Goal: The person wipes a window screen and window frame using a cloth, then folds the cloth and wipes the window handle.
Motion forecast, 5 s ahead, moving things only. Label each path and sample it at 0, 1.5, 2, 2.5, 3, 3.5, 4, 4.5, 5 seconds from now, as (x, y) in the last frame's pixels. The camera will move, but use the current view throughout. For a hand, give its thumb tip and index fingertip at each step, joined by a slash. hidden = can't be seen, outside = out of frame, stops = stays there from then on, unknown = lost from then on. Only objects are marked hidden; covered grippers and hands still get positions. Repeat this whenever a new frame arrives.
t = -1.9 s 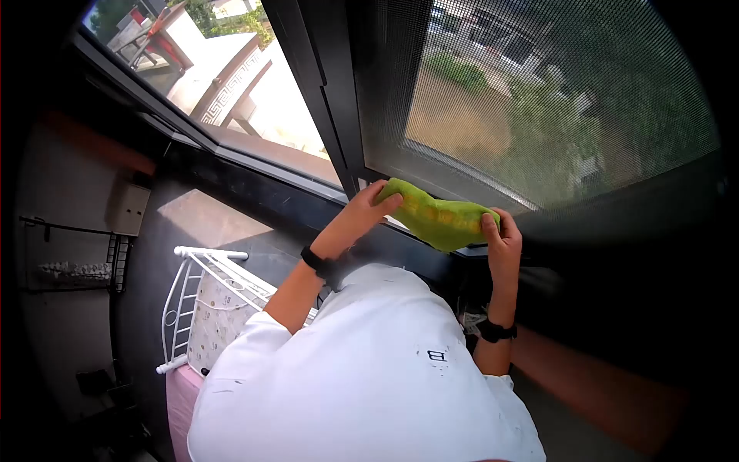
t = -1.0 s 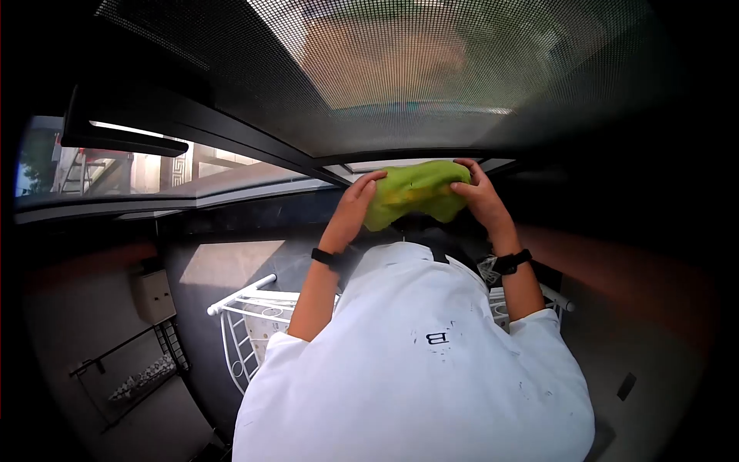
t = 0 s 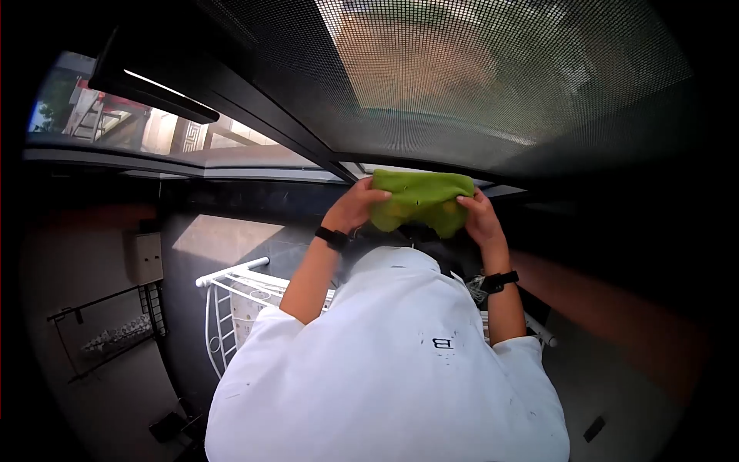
green cloth: (420, 198) (418, 184) (412, 195) (414, 201) (416, 202) (411, 203) (417, 205) (410, 203) (395, 213)
left hand: (388, 193)/(397, 179) (368, 184)/(366, 184) (363, 193)/(359, 193) (343, 203)/(339, 191) (342, 210)/(337, 199) (338, 217)/(333, 209) (363, 222)/(360, 216) (357, 235)/(356, 228) (357, 243)/(355, 238)
right hand: (459, 200)/(454, 185) (467, 179)/(463, 175) (459, 191)/(458, 185) (467, 205)/(480, 208) (472, 205)/(487, 209) (468, 201)/(478, 201) (465, 179)/(467, 174) (456, 179)/(455, 174) (443, 189)/(445, 190)

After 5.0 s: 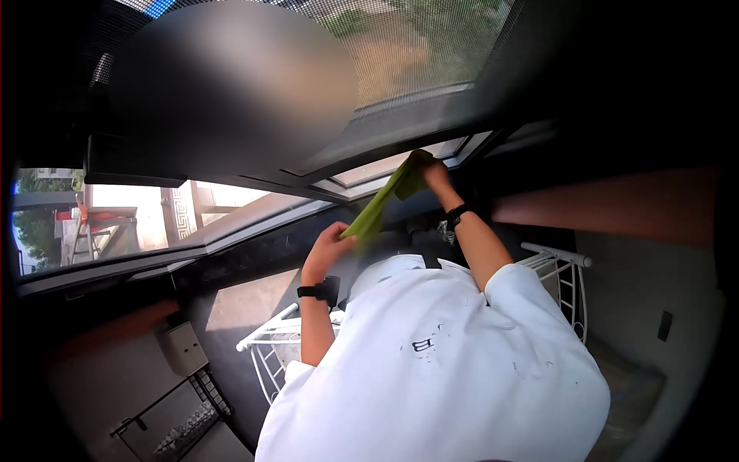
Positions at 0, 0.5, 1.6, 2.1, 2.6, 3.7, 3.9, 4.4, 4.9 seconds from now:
green cloth: (382, 201) (370, 206) (219, 172) (199, 188) (208, 167) (235, 133) (237, 129) (232, 138) (231, 138)
left hand: (356, 240)/(353, 236) (330, 253)/(323, 247) (109, 194)/(97, 193) (79, 194)/(87, 192) (85, 193)/(108, 193) (90, 166)/(140, 147) (94, 164)/(148, 154) (87, 159)/(137, 148) (101, 152)/(141, 139)
right hand: (419, 160)/(421, 162) (411, 173)/(404, 163) (404, 101)/(413, 85) (424, 132)/(461, 96) (416, 118)/(450, 79) (432, 18)/(451, 12) (427, 14)/(450, 2) (419, 39)/(429, 34) (413, 61)/(429, 64)

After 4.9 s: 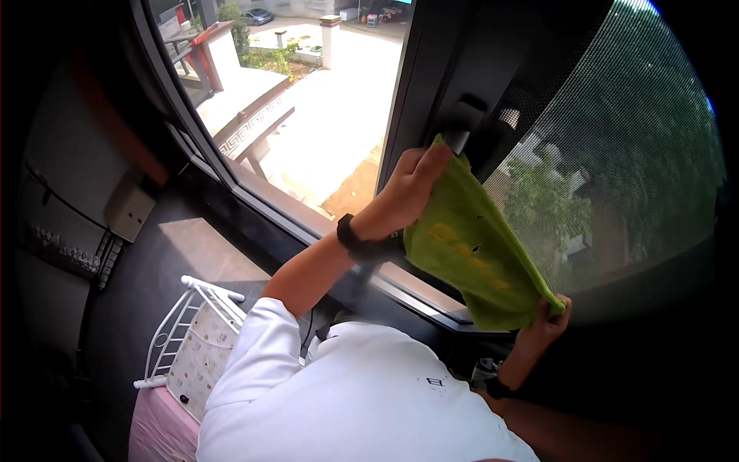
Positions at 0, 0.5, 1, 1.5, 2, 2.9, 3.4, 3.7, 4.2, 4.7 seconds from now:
green cloth: (473, 246) (472, 250) (474, 252) (480, 259) (478, 267) (489, 272) (515, 251) (506, 238) (503, 239) (484, 247)
left hand: (441, 144)/(453, 178) (441, 163)/(446, 189) (447, 144)/(456, 180) (447, 152)/(453, 178) (444, 157)/(452, 179) (444, 185)/(457, 179) (447, 167)/(454, 173) (425, 159)/(449, 169) (404, 167)/(429, 150) (413, 178)/(430, 157)
right hand: (546, 296)/(549, 302) (536, 289)/(542, 296) (541, 301)/(544, 309) (546, 321)/(554, 329) (537, 334)/(548, 339) (566, 330)/(564, 312) (601, 279)/(608, 283) (590, 254)/(595, 265) (581, 256)/(585, 271) (554, 268)/(555, 284)

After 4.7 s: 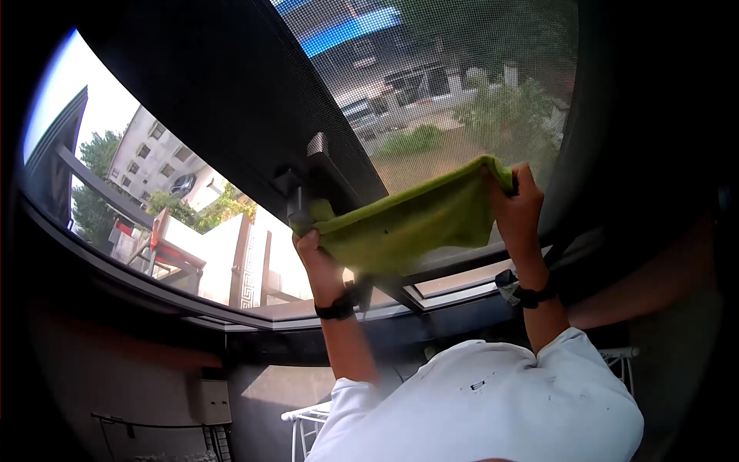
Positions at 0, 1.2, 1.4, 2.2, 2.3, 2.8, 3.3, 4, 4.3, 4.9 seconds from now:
green cloth: (406, 223) (402, 231) (420, 241) (335, 220) (322, 222) (311, 223) (351, 223) (341, 228) (321, 264) (323, 260)
left hand: (310, 232)/(315, 205) (301, 213)/(330, 211) (318, 231)/(343, 226) (328, 244)/(350, 217) (333, 249)/(342, 221) (320, 241)/(340, 213) (344, 252)/(362, 241) (359, 260)/(376, 250) (288, 270)/(311, 250) (321, 282)/(317, 258)
right hand: (485, 173)/(505, 182) (510, 198)/(520, 203) (513, 199)/(526, 202) (308, 210)/(290, 174) (294, 226)/(269, 206) (297, 226)/(271, 221) (334, 226)/(320, 210) (312, 230)/(294, 223) (298, 221)/(274, 216) (299, 220)/(275, 209)

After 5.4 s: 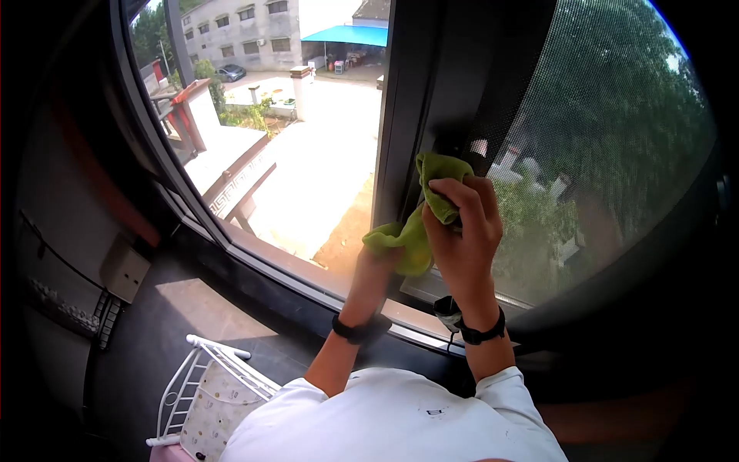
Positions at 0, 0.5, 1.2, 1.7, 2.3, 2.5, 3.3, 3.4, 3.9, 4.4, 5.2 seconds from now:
green cloth: (417, 219) (416, 229) (424, 237) (467, 235) (474, 253) (479, 264) (495, 250) (498, 248) (498, 250) (489, 249) (492, 250)
left hand: (399, 248)/(397, 229) (398, 258)/(400, 242) (391, 255)/(390, 235) (405, 197)/(389, 166) (408, 211)/(409, 191) (405, 228)/(398, 217) (445, 203)/(442, 201) (447, 198)/(446, 199) (438, 189)/(438, 195) (442, 196)/(438, 201) (449, 208)/(442, 208)
right hand: (429, 201)/(439, 183) (432, 193)/(442, 175) (450, 211)/(461, 198) (549, 244)/(572, 225) (560, 275)/(552, 274) (570, 272)/(564, 267) (574, 260)/(587, 254) (573, 257)/(584, 252) (587, 276)/(590, 272) (567, 268)/(570, 267) (566, 259)/(570, 263)

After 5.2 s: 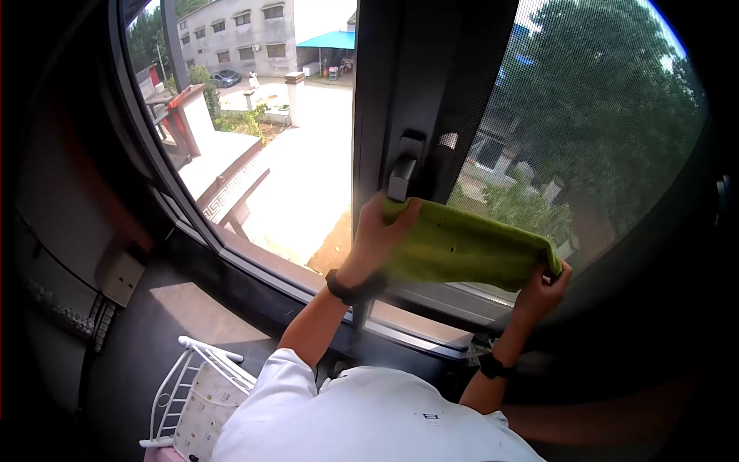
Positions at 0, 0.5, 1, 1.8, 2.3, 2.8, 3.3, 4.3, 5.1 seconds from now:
green cloth: (464, 246) (462, 260) (467, 249) (460, 255) (461, 254) (458, 252) (457, 266) (458, 273) (461, 266)
left hand: (418, 205)/(412, 205) (407, 225)/(403, 223) (421, 186)/(416, 188) (404, 200)/(404, 211) (397, 188)/(408, 203) (412, 197)/(412, 204) (407, 220)/(405, 231) (414, 211)/(412, 211) (409, 213)/(411, 223)
right hand: (543, 254)/(549, 259) (540, 269)/(547, 268) (548, 289)/(558, 285) (535, 268)/(543, 267) (546, 266)/(555, 263) (539, 263)/(546, 264) (525, 272)/(535, 269) (527, 286)/(533, 285) (525, 274)/(534, 275)

